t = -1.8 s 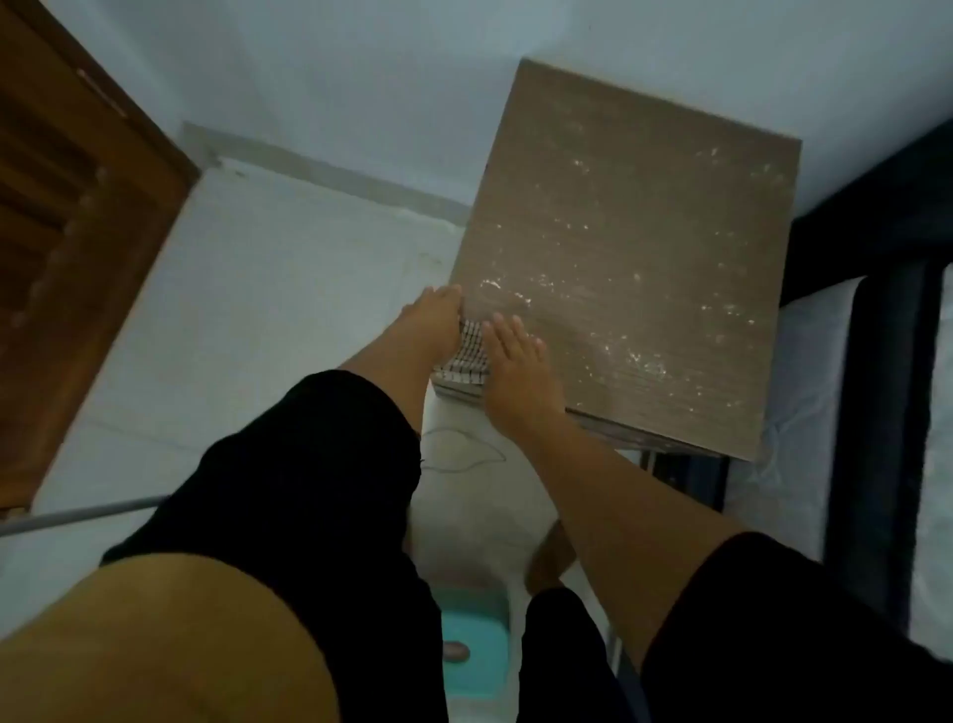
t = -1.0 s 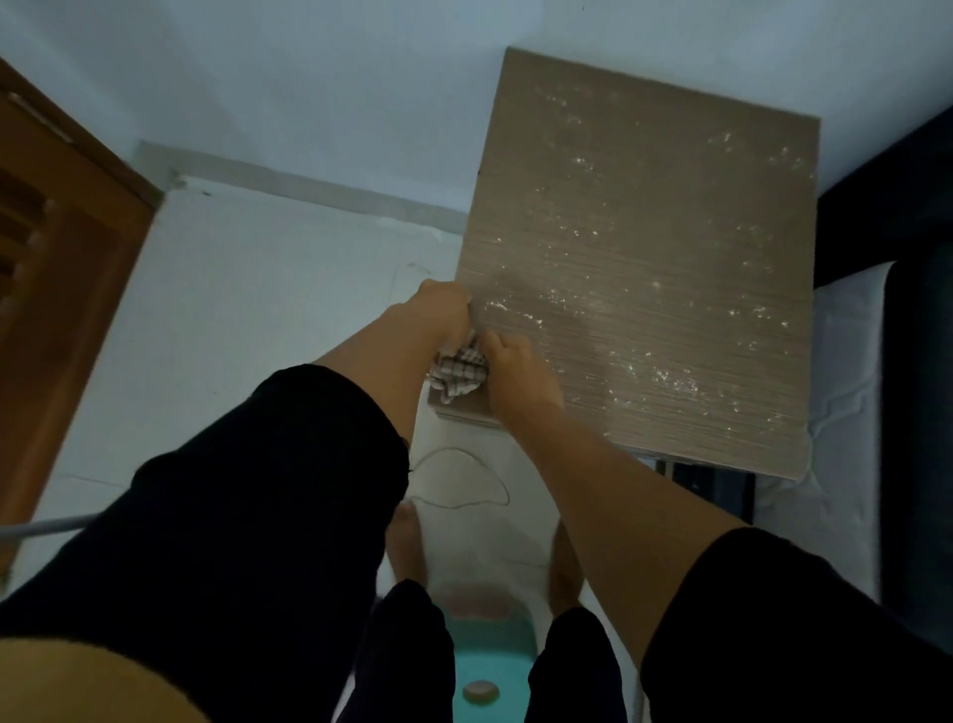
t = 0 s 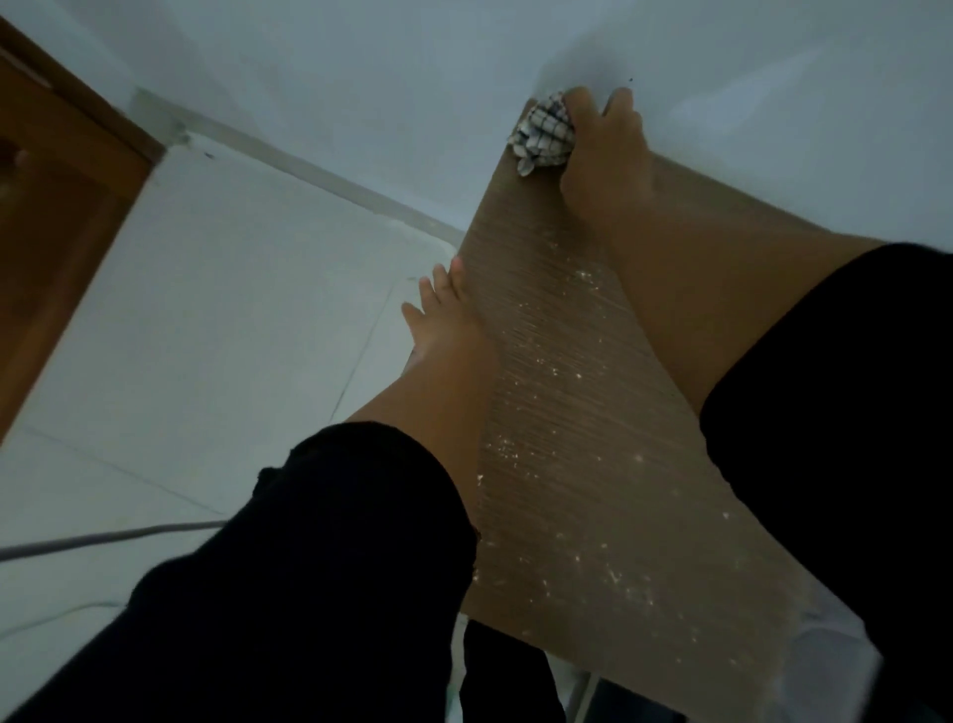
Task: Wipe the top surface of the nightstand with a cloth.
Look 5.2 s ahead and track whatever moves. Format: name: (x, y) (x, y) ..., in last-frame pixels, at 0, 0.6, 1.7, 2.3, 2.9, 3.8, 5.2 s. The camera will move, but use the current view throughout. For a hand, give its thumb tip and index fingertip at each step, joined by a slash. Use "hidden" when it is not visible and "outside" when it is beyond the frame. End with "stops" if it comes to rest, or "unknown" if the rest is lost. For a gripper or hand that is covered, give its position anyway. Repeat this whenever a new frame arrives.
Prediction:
checkered cloth: (543, 134) (516, 155) (588, 202) (581, 179) (537, 387) (671, 196) (739, 231)
left hand: (470, 363)/(446, 259) (462, 371)/(448, 257) (526, 410)/(494, 278) (520, 404)/(492, 279) (529, 429)/(500, 294) (574, 411)/(579, 280) (620, 435)/(647, 301)
right hand: (587, 151)/(575, 93) (560, 148)/(560, 120) (636, 200)/(626, 162) (614, 167)/(619, 147) (546, 392)/(539, 348) (722, 188)/(704, 172) (799, 225)/(777, 196)

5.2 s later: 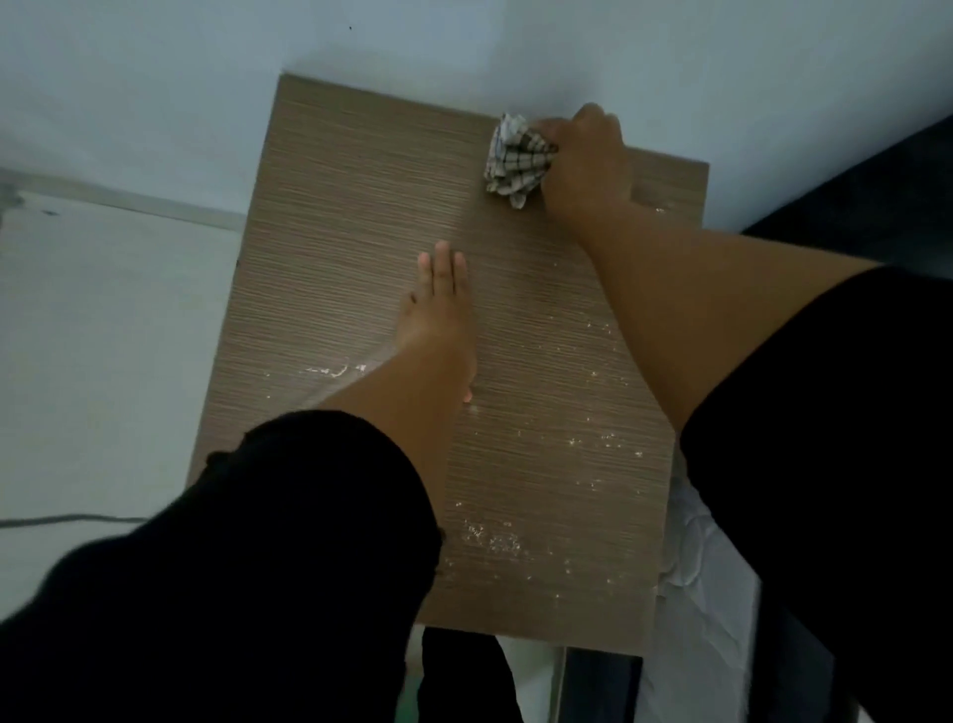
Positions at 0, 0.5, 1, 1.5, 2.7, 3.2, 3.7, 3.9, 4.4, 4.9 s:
checkered cloth: (517, 159) (505, 183) (485, 371) (584, 206) (547, 400) (637, 211) (608, 195) (601, 280) (638, 334) (669, 179)
left hand: (458, 392)/(447, 250) (460, 392)/(448, 247) (449, 376)/(438, 270) (510, 399)/(518, 264) (509, 385)/(528, 281) (553, 403)/(571, 269) (546, 385)/(566, 267) (548, 384)/(567, 266) (571, 411)/(580, 276) (592, 408)/(595, 281)
right hand: (561, 140)/(542, 116) (540, 148)/(549, 144) (498, 357)/(488, 335) (634, 185)/(615, 177) (584, 381)/(570, 378) (691, 191)/(685, 178) (663, 169)/(648, 155) (630, 257)/(619, 241) (675, 326)/(652, 321) (716, 176)/(695, 149)

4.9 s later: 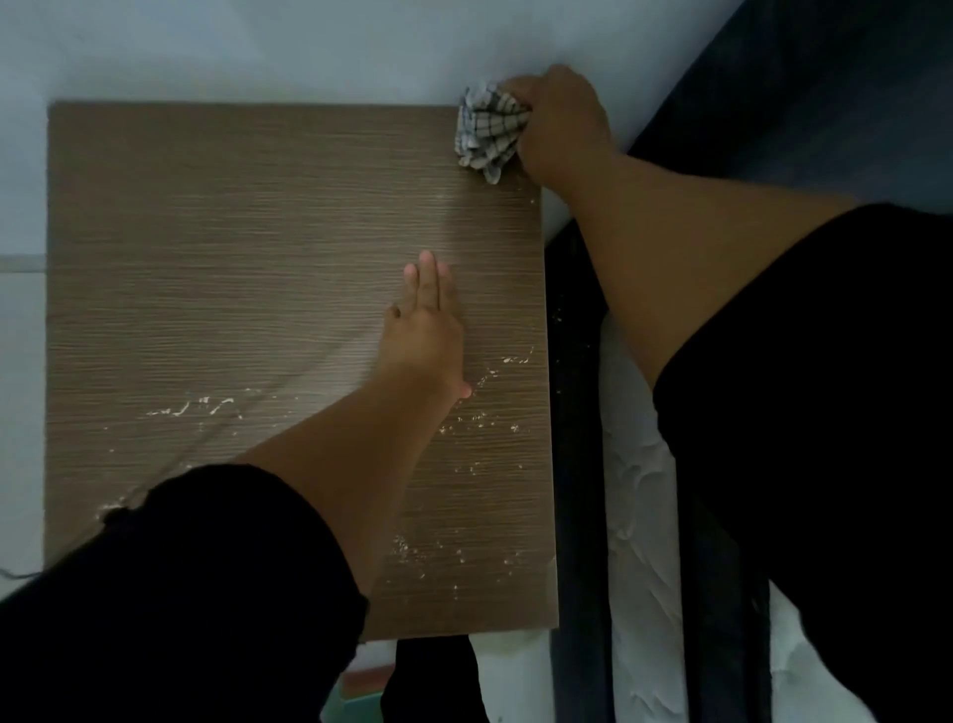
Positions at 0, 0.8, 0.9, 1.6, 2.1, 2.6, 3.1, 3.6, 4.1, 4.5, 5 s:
checkered cloth: (490, 131) (498, 388) (501, 393) (211, 324) (45, 463) (75, 632) (92, 542) (121, 384) (138, 557) (180, 675) (205, 395)
left hand: (465, 389)/(435, 258) (445, 370)/(433, 272) (449, 374)/(427, 285) (46, 367)/(66, 391) outside/(58, 453) outside/(47, 541) (46, 545)/(47, 532) (97, 545)/(73, 521) (92, 547)/(58, 513) (105, 563)/(68, 504) (181, 556)/(128, 446)
right hand: (531, 118)/(510, 93) (517, 371)/(502, 347) (525, 380)/(510, 365) (240, 319)/(242, 283) (52, 431)/(41, 403) (69, 626)/(78, 589) (79, 531)/(92, 487) (137, 371)/(139, 338) (151, 550)/(150, 524) (181, 654)/(161, 631) (237, 394)/(232, 361)

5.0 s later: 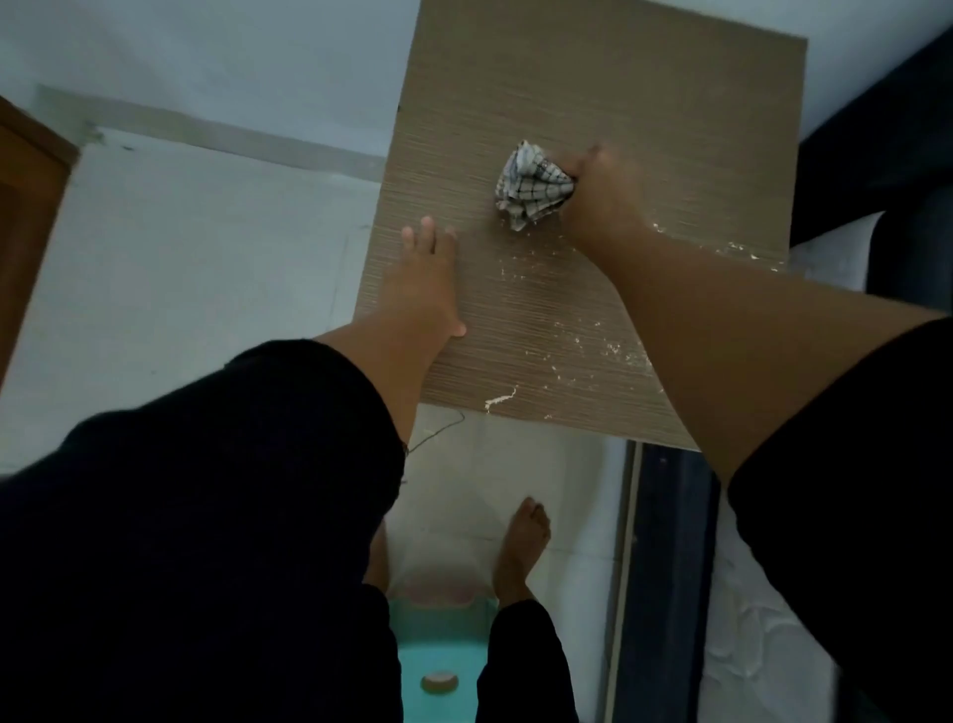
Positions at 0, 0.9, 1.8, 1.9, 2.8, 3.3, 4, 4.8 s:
checkered cloth: (532, 186) (496, 403) (602, 202) (597, 194) (565, 431) (649, 322) (642, 227) (630, 461)
left hand: (455, 330)/(442, 222) (440, 338)/(437, 235) (509, 345)/(512, 237) (508, 340)/(513, 233) (517, 344)/(509, 243) (592, 351)/(586, 241) (584, 352)/(586, 240) (605, 361)/(593, 247)
right hand: (575, 182)/(563, 162) (508, 398)/(490, 376) (647, 197)/(651, 180) (641, 194)/(638, 165) (587, 424)/(556, 398) (678, 329)/(665, 286) (679, 201)/(681, 198) (662, 456)/(628, 427)

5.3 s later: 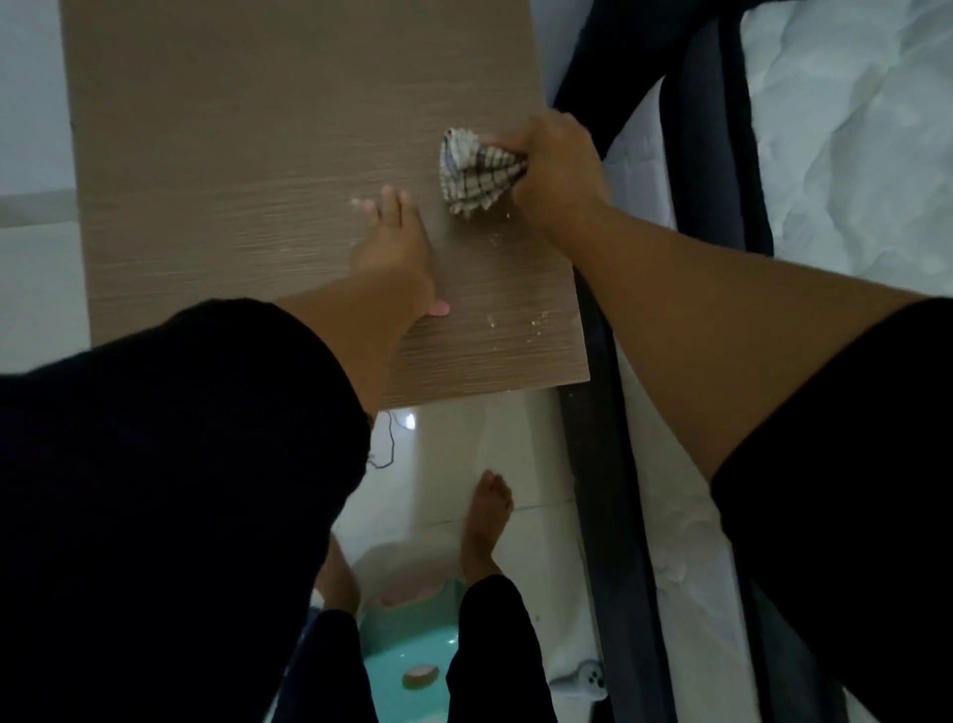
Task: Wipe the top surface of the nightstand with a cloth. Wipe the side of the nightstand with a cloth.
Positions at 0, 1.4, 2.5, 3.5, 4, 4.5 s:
checkered cloth: (478, 171) (491, 407) (531, 312) (611, 213) (589, 210) (602, 346)
left hand: (441, 308)/(395, 187) (448, 310)/(414, 195) (467, 301)/(444, 184) (537, 255)/(528, 162) (547, 244)/(523, 188) (459, 335)/(422, 281)
right hand: (518, 157)/(497, 160) (529, 377)/(488, 366) (560, 299)/(535, 279) (612, 237)/(612, 200) (576, 225)/(570, 195) (598, 365)/(593, 336)

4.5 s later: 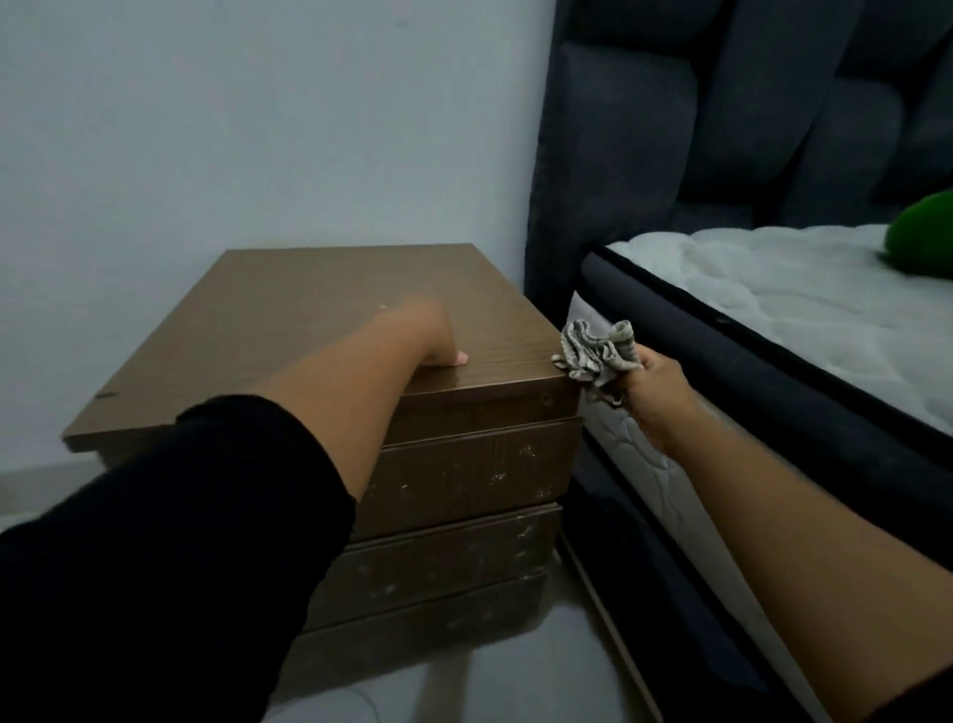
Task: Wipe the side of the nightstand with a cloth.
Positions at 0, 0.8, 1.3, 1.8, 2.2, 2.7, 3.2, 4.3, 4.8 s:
checkered cloth: (599, 358) (380, 388) (111, 424) (160, 496) (121, 507) (116, 517) (99, 551) (412, 507) (571, 473)
brown wooden top drawer: (410, 484) (410, 484) (410, 484) (410, 484) (402, 508) (401, 500) (395, 515) (375, 536) (379, 535)
left hand: (467, 352)/(432, 329) (193, 380)/(153, 373) (67, 417)/(72, 407) (115, 504)/(119, 473) (103, 501)/(106, 490) (94, 514)/(97, 506) (65, 522)/(83, 509) (296, 505)/(311, 505) (305, 501)/(310, 509)
right hand: (604, 380)/(587, 353) (384, 436)/(383, 368) (131, 477)/(116, 398) (202, 491)/(171, 464) (136, 504)/(90, 466) (126, 516)/(99, 484) (136, 542)/(100, 524) (453, 490)/(411, 482) (610, 477)/(575, 460)

